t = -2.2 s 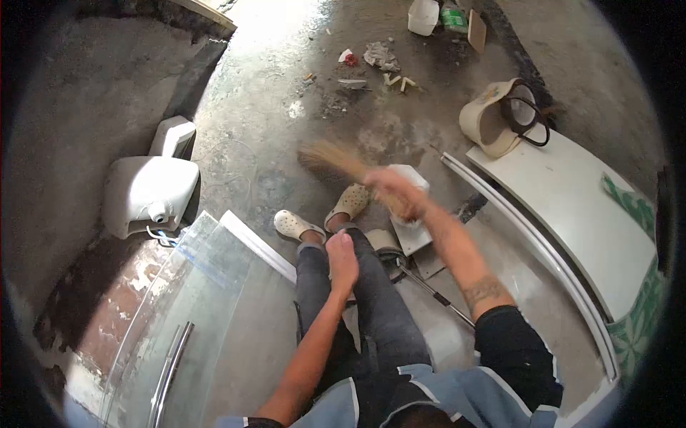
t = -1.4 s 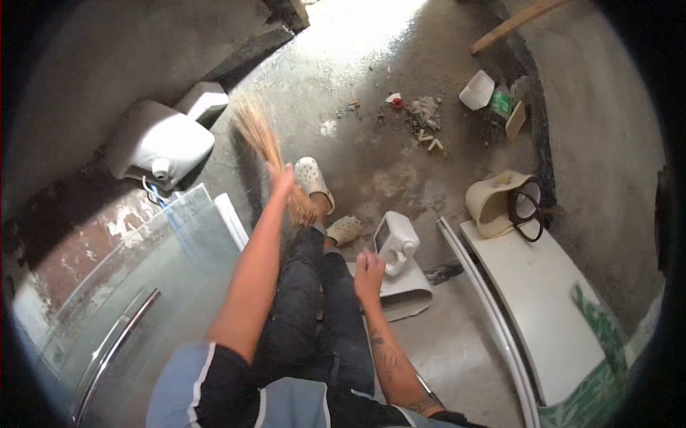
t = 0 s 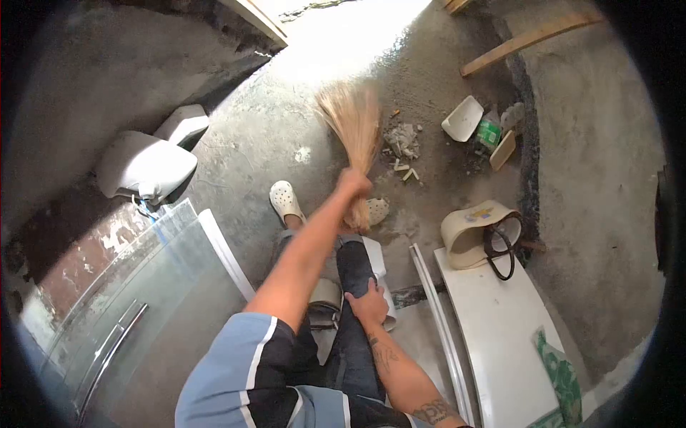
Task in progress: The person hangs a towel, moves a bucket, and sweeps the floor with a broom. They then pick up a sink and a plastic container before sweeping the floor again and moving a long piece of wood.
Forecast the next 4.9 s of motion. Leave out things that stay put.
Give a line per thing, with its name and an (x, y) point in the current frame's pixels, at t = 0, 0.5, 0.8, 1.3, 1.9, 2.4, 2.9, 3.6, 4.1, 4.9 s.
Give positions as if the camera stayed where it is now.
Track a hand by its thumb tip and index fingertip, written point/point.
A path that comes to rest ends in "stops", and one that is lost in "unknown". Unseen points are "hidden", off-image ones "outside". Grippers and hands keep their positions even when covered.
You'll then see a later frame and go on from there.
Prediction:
straw stick broom: (357, 152) (329, 106) (373, 161) (355, 182) (419, 193) (360, 222) (475, 221) (409, 189) (365, 195) (426, 129)
pile of small trash scraps: (403, 146) (403, 146) (403, 146) (403, 146) (403, 146) (403, 146) (463, 147) (512, 177) stops
left hand: (364, 182)/(352, 159) (336, 123)/(330, 107) (360, 190)/(359, 162) (364, 206)/(345, 180) (433, 210)/(428, 202) (373, 222)/(369, 221) (481, 229)/(473, 229) (326, 156)/(330, 136) (325, 135)/(318, 116) (332, 137)/(328, 115)
right hand: (350, 293)/(374, 278) (350, 295)/(374, 281) (392, 227)/(387, 231) (373, 199)/(349, 201) (430, 209)/(419, 210) (367, 226)/(361, 239) (472, 232)/(457, 234) (418, 189)/(417, 180) (366, 182)/(360, 180) (439, 125)/(432, 126)

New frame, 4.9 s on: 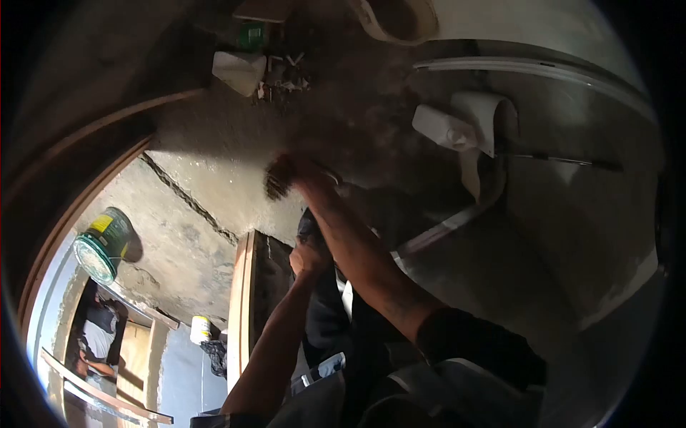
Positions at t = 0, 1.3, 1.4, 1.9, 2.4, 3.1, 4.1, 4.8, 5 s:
straw stick broom: (287, 166) (282, 108) (311, 98) (350, 83) (314, 78) (324, 30) (369, 68) (384, 209) (398, 244)
pile of small trash scraps: (284, 77) (242, 69) (250, 65) (250, 65) (250, 65) (256, 69) (284, 60) stops
left hand: (323, 240)/(308, 240) (321, 227)/(312, 228) (329, 220)/(317, 218) (346, 153)/(349, 155) (320, 70)/(328, 71) (327, 23)/(330, 26) (367, 68)/(369, 80) (399, 230)/(395, 216) (412, 253)/(410, 242)
right hand: (276, 152)/(282, 161) (267, 117)/(269, 124) (293, 111)/(295, 119) (349, 101)/(360, 115) (319, 73)/(320, 75) (332, 23)/(338, 29) (371, 69)/(376, 70) (400, 232)/(400, 205) (405, 271)/(417, 258)

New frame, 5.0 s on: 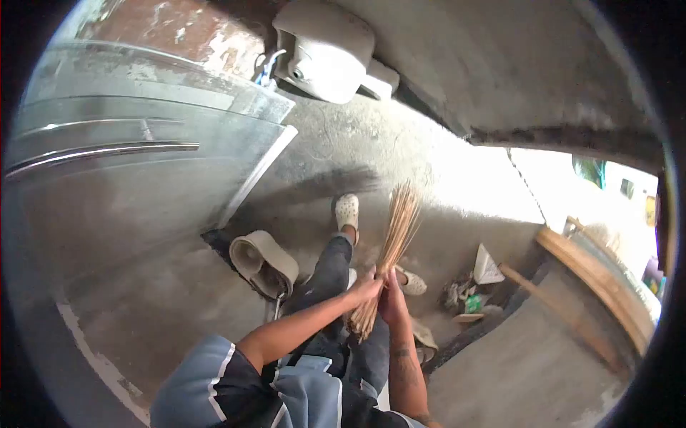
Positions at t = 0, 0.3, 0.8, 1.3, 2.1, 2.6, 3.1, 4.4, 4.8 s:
straw stick broom: (388, 257) (391, 200) (427, 144) (440, 130) stops
white ceramic sink: (324, 51) (324, 51) (324, 51) (327, 44) (334, 50) (321, 49) (310, 72) (321, 204) (293, 225)
left hand: (383, 272)/(379, 267) (358, 185)/(357, 179) (277, 114)/(276, 120) (292, 13)/(275, 30) (289, 18)/(289, 33) (269, 24)/(278, 21) (252, 40)/(268, 42) (243, 210)/(255, 209) (228, 219)/(232, 220)
right hand: (393, 268)/(374, 268) (388, 199)/(377, 210) (470, 146)/(458, 141) (485, 155)/(463, 165) (365, 39)/(375, 43) (347, 30)/(350, 37) (305, 59)/(322, 57) (324, 230)/(340, 216) (284, 246)/(296, 235)

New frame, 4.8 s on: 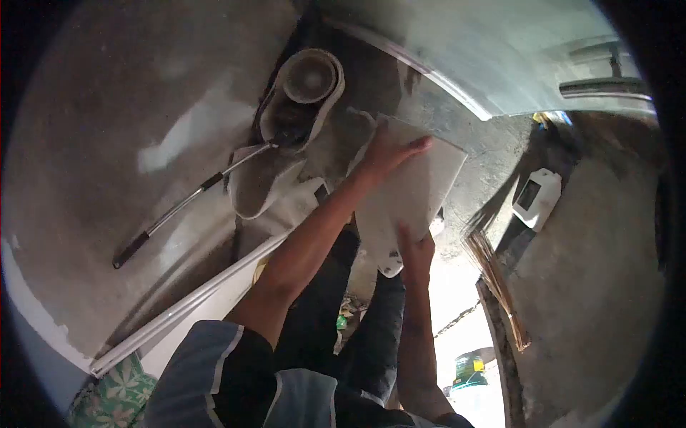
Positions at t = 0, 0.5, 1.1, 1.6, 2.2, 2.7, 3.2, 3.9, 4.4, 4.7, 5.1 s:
straw stick broom: (494, 280) (494, 280) (494, 280) (494, 280) (493, 290) (450, 292) (497, 293) (515, 320) (515, 289) (504, 291) (528, 238)
white ceramic sink: (407, 190) (359, 137) (341, 124) (351, 122) stops
white plastic jug with dark label: (537, 199) (537, 199) (537, 199) (537, 199) (537, 199) (527, 191) (516, 226) (490, 265) (479, 251) (471, 243) (457, 226)
left hand: (429, 137)/(414, 125) (382, 87)/(377, 82) (371, 118)/(357, 64) (381, 156)/(380, 106) (552, 191)/(548, 173) (561, 171)/(556, 162) (539, 218)/(534, 217) (522, 265)/(515, 239) (490, 292)/(492, 273) (486, 296)/(491, 284) (477, 241)/(468, 227)
right hand: (402, 221)/(410, 218) (338, 148)/(350, 151) (316, 144)/(337, 139) (461, 247)/(474, 243) (500, 305)/(501, 306) (436, 322)/(438, 325) (479, 326)/(484, 326) (488, 358)/(480, 355) (495, 337)/(513, 331) (484, 337)/(503, 331) (517, 260)/(523, 251)

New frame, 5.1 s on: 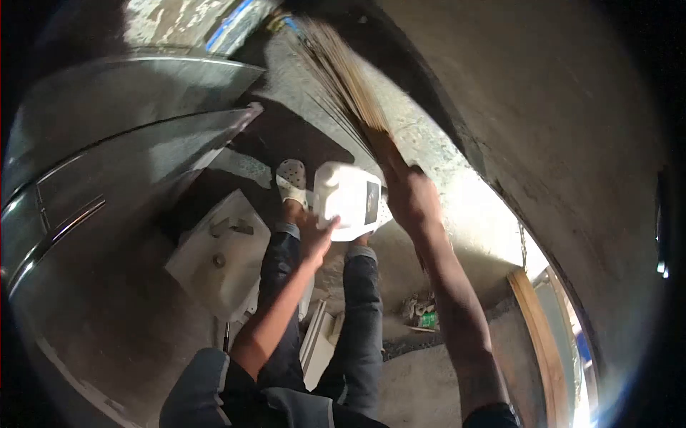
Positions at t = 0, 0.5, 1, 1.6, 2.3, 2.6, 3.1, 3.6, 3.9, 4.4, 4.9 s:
straw stick broom: (373, 128) (340, 116) (316, 91) (317, 67) (293, 24) (303, 76) (324, 126) (325, 77) (351, 125) (313, 96) (340, 140)
white plastic jug with dark label: (348, 201) (317, 162) (310, 159) (309, 166) (311, 166) (309, 165) (309, 172) (309, 167) (307, 167) (297, 161) (266, 118)
left hand: (340, 215)/(325, 212) (300, 199)/(293, 197) (293, 194)/(287, 192) (297, 196)/(292, 195) (299, 194)/(293, 196) (297, 194)/(293, 196) (300, 195)/(298, 195) (303, 196)/(293, 196) (301, 196)/(293, 196) (296, 192)/(290, 191) (253, 139)/(241, 139)
right hand: (392, 172)/(392, 147) (335, 136)/(337, 109) (322, 115)/(323, 90) (326, 77)/(333, 68) (291, 29)/(301, 14) (316, 87)/(324, 86) (333, 140)/(340, 138) (320, 84)/(329, 83) (343, 133)/(353, 124) (302, 88)/(309, 82) (331, 139)/(340, 136)

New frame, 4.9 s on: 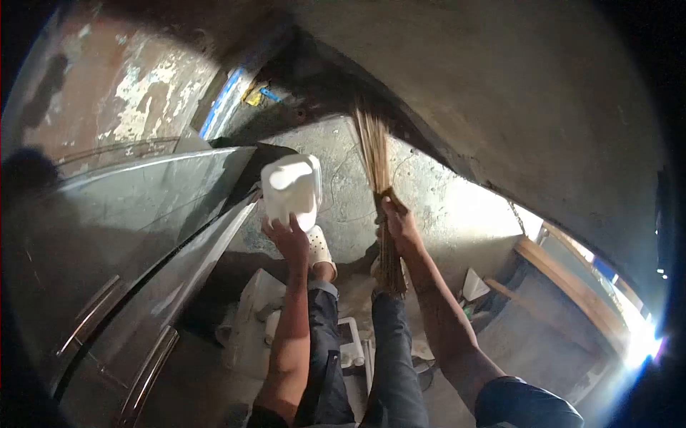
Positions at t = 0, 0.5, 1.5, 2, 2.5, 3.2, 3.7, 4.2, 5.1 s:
straw stick broom: (382, 193) (333, 171) (303, 193) (303, 170) (294, 162) (364, 194) (361, 182) (398, 235) (414, 262)
white plastic jug with dark label: (292, 190) (280, 181) stops
left hand: (294, 214)/(278, 217) (342, 179)/(350, 180) (309, 206)/(290, 185) (307, 172)/(297, 151) (302, 157)/(294, 134) (362, 222)/(352, 213) (371, 178)/(364, 188) (397, 248)/(392, 230) (414, 283)/(412, 271)
right hand: (387, 195)/(384, 190) (447, 246)/(466, 211) (394, 303)/(399, 294) (384, 346)/(398, 331) (381, 346)/(396, 329) (378, 206)/(357, 210) (371, 184)/(357, 182) (402, 258)/(387, 255) (412, 288)/(403, 285)

